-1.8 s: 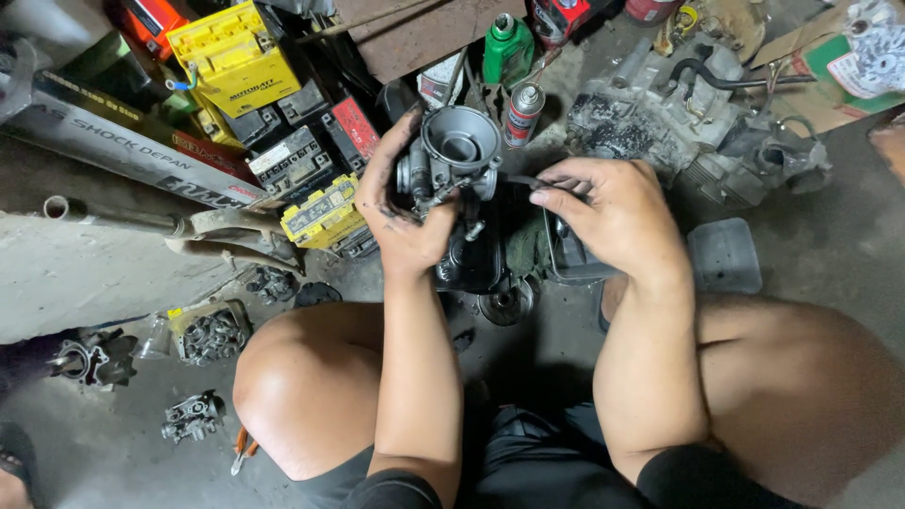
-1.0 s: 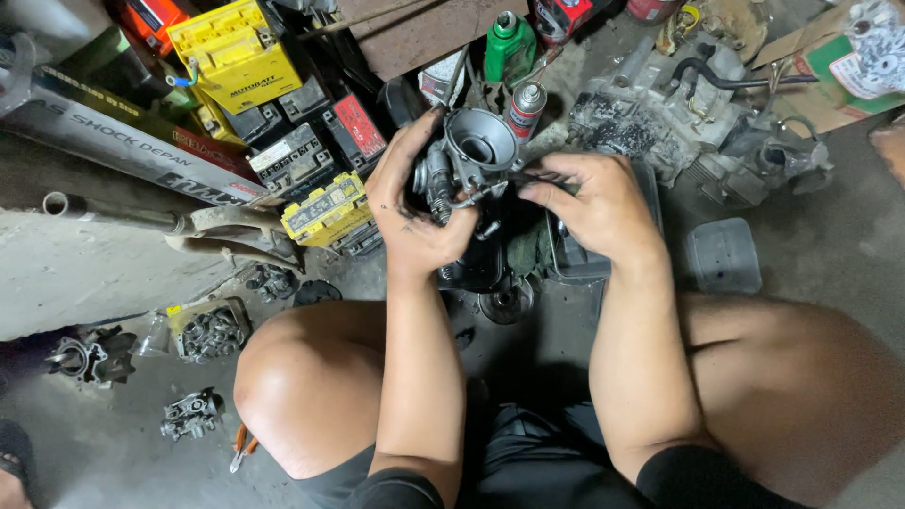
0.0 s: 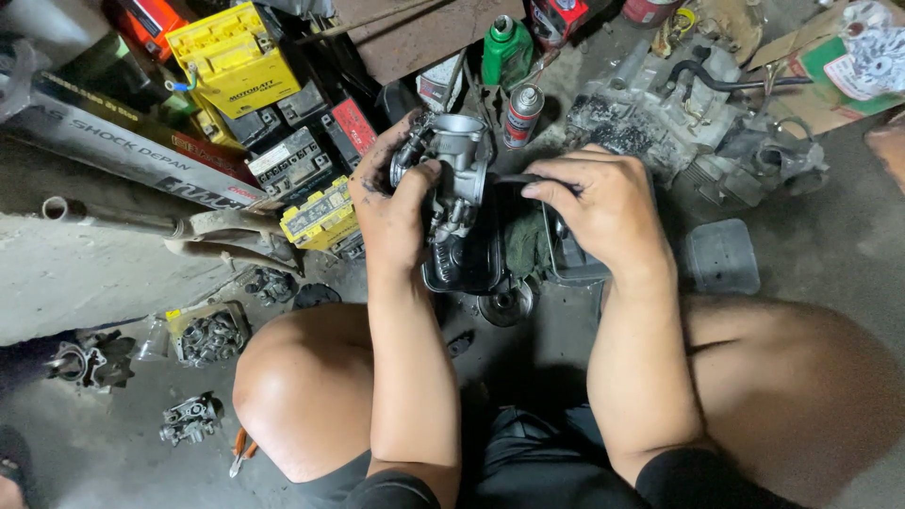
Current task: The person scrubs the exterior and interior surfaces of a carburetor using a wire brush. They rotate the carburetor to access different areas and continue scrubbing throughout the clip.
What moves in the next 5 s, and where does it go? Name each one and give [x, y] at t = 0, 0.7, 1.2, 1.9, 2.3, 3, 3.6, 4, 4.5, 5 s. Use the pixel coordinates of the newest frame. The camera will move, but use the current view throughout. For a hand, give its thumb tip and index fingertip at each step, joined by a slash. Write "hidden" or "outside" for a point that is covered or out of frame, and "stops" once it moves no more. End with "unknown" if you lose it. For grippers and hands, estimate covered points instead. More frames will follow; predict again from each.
silver metal carburetor: [450, 170] [443, 164] [455, 168] [473, 177] [487, 192] [496, 182] [495, 168] [496, 163] [494, 162] [513, 216]
small dark wire brush: [537, 180] [532, 186] [534, 199] [583, 163] [564, 176] [558, 178] [564, 181] [559, 169] [560, 176] [586, 182]
left hand: [430, 166]/[415, 115] [427, 171]/[404, 109] [445, 186]/[418, 109] [457, 181]/[450, 114] [470, 190]/[482, 131] [488, 183]/[484, 128] [488, 169]/[471, 118] [492, 170]/[473, 117] [498, 169]/[478, 116] [526, 229]/[526, 117]
right hand: [524, 183]/[526, 171] [511, 195]/[512, 176] [519, 208]/[507, 193] [598, 156]/[579, 162] [565, 169]/[559, 169] [557, 179]/[569, 174] [540, 184]/[551, 182] [545, 172]/[559, 176] [544, 177]/[555, 181] [590, 180]/[604, 176]

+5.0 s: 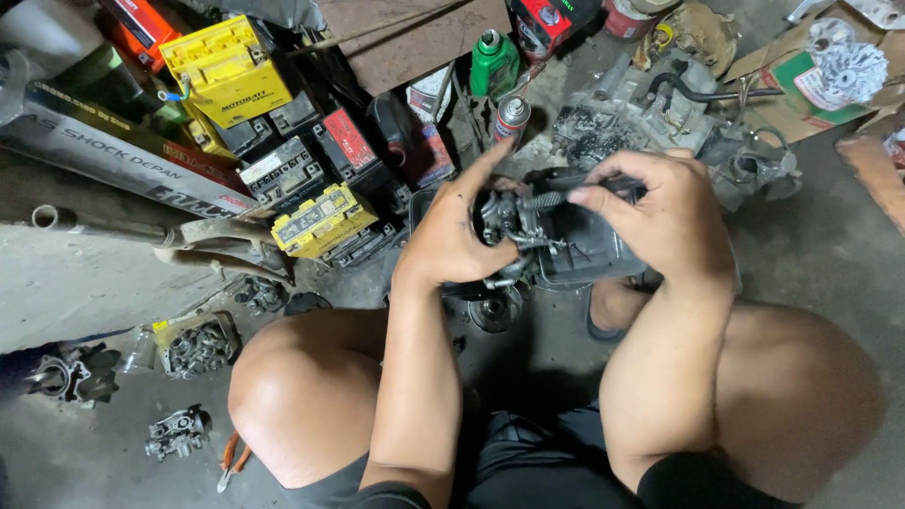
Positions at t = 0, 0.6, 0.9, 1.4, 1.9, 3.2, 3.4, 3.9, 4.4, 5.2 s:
silver metal carburetor: [505, 226] [513, 291] [512, 295] [510, 298] [511, 301] [507, 286] [510, 287] [508, 285] [488, 266] [489, 255]
small dark wire brush: [574, 194] [551, 250] [555, 248] [555, 250] [551, 247] [543, 230] [530, 232] [529, 237] [576, 175] [552, 198]
left hand: [517, 239]/[516, 131] [504, 293]/[554, 198] [502, 298]/[548, 192] [504, 295]/[547, 181] [501, 298]/[547, 169] [503, 286]/[532, 164] [507, 288]/[538, 159] [505, 285]/[530, 162] [483, 266]/[498, 148] [472, 258]/[492, 142]
right hand: [578, 191]/[591, 187] [551, 240]/[541, 243] [549, 248]/[537, 249] [545, 256]/[539, 253] [544, 248]/[541, 243] [537, 230]/[543, 227] [520, 232]/[527, 229] [516, 238]/[520, 235] [574, 175]/[575, 173] [545, 195]/[549, 189]

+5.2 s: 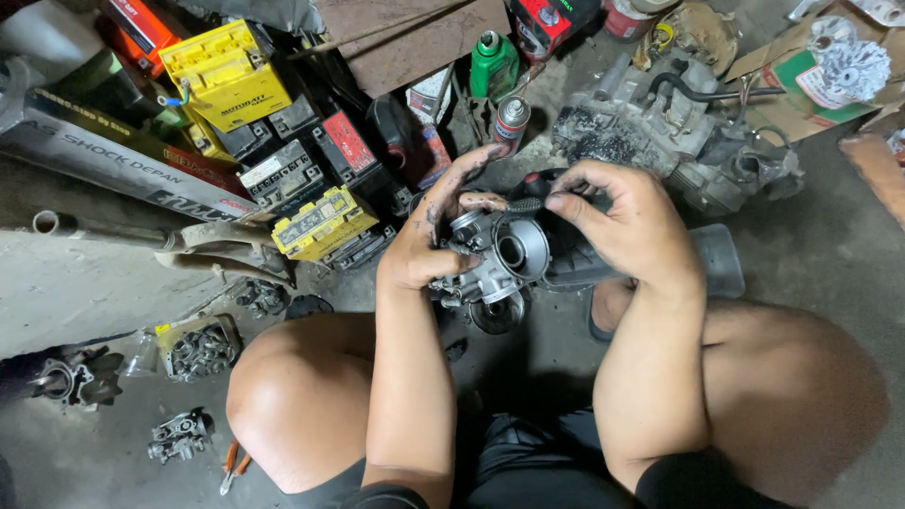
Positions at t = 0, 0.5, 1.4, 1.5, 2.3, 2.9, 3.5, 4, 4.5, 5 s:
silver metal carburetor: [491, 259] [493, 263] [492, 240] [493, 239] [492, 185] [507, 173] [512, 192] [478, 186] [437, 177] [433, 170]
small dark wire brush: [553, 201] [535, 210] [549, 190] [551, 188] [558, 170] [564, 177] [561, 172] [551, 169] [523, 210] [524, 208]
left hand: [473, 262]/[492, 145] [481, 265]/[500, 142] [483, 241]/[476, 134] [480, 242]/[473, 136] [481, 182]/[454, 134] [434, 152]/[434, 115] [462, 152]/[457, 142] [444, 150]/[477, 153] [371, 139]/[403, 142] [377, 141]/[411, 143]
right hand: [546, 197]/[550, 192] [527, 208]/[531, 200] [544, 185]/[544, 187] [549, 184]/[549, 184] [534, 177]/[540, 190] [543, 153]/[533, 172] [556, 168]/[555, 175] [521, 171]/[517, 169] [525, 223]/[517, 205] [489, 215]/[492, 219]

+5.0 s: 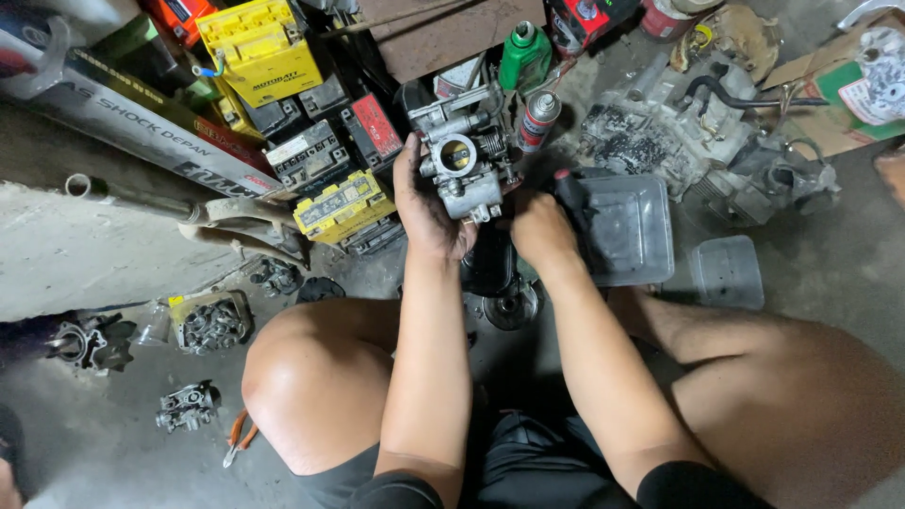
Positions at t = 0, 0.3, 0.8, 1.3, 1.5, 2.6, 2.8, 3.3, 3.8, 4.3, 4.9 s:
silver metal carburetor: [467, 156] [468, 159] [461, 154] [494, 161] [486, 161] [477, 162] [477, 162] [482, 163] [504, 164] [519, 172] [507, 171]
small dark wire brush: [552, 202] [555, 200] [559, 196] [538, 200] [550, 206] [549, 213] [554, 210] [561, 212] [544, 212] [561, 188] [578, 188]
left hand: [414, 121]/[446, 127] [418, 121]/[449, 131] [403, 115]/[441, 121] [448, 117]/[478, 118] [445, 118]/[468, 120] [427, 140]/[459, 140] [430, 136]/[457, 138] [437, 132]/[457, 129] [464, 133]/[492, 126] [497, 143]/[507, 120] [468, 145]/[487, 137]
right hand: [513, 207]/[515, 211] [514, 214]/[512, 215] [568, 189]/[561, 184] [541, 199]/[535, 193] [556, 205]/[552, 203] [554, 211]/[551, 207] [559, 208]/[556, 205] [565, 211]/[561, 205] [548, 215]/[551, 202] [566, 188]/[559, 180] [587, 189]/[583, 184]

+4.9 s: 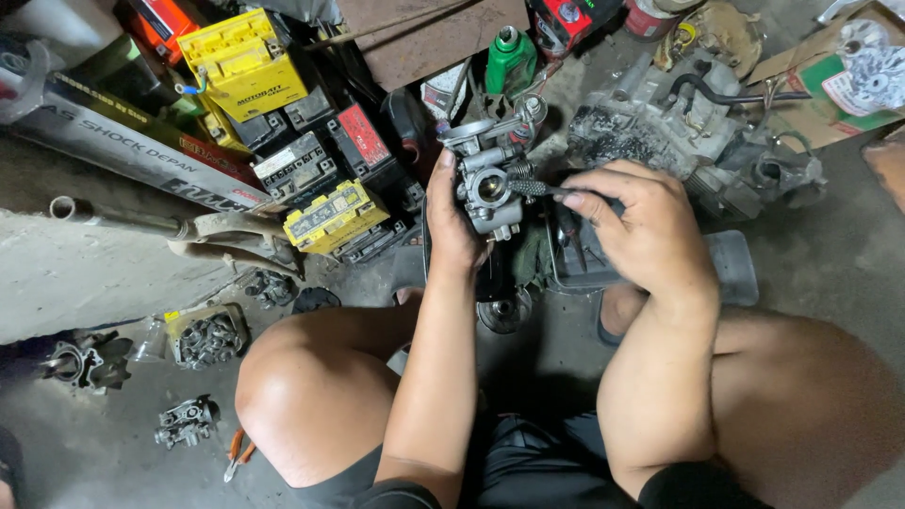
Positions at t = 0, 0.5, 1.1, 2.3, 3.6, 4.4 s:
silver metal carburetor: [489, 177] [493, 181] [510, 192] [503, 200] [519, 198] [525, 187]
small dark wire brush: [559, 191] [559, 185] [571, 177] [581, 186] [566, 184] [574, 179]
left hand: [449, 152]/[468, 144] [456, 156]/[468, 135] [476, 178]/[477, 155] [471, 191]/[479, 161] [491, 166]/[496, 158] [482, 161]/[491, 149]
right hand: [567, 192]/[563, 187] [566, 186]/[558, 183] [581, 178]/[579, 173] [592, 188]/[597, 179] [570, 188]/[579, 177] [578, 181]/[585, 173]

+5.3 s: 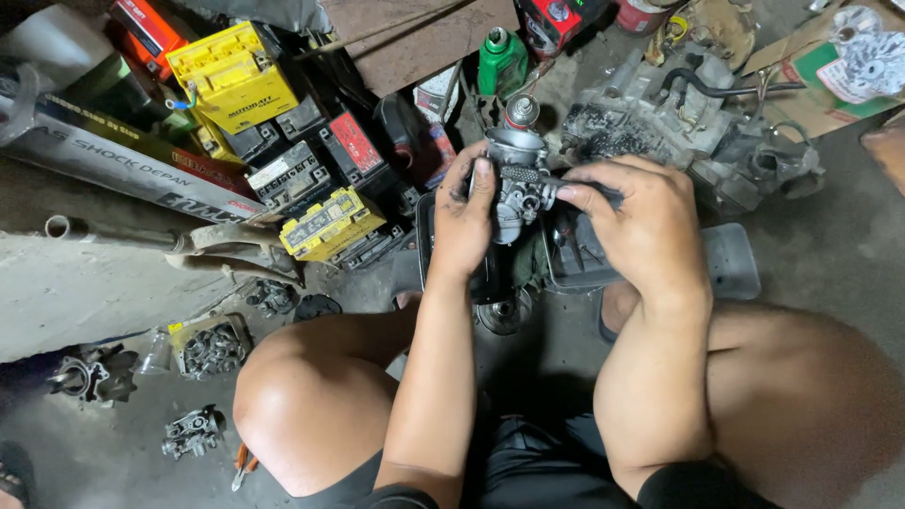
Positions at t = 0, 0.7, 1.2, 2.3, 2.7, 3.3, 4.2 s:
silver metal carburetor: [516, 185] [506, 181] [464, 167] [438, 165] [463, 171] stops
small dark wire brush: [554, 181] [543, 191] [566, 168] [528, 198] [537, 189] [532, 197] [547, 194]
left hand: [486, 159]/[490, 141] [480, 158]/[482, 138] [432, 154]/[431, 135] [386, 158]/[388, 131] [430, 156]/[410, 129] [417, 156]/[401, 134] [414, 158]/[402, 133]
right hand: [561, 184]/[563, 177] [548, 194]/[547, 185] [577, 174]/[576, 166] [528, 202]/[525, 193] [543, 185]/[537, 181] [543, 199]/[536, 193] [558, 194]/[552, 190]

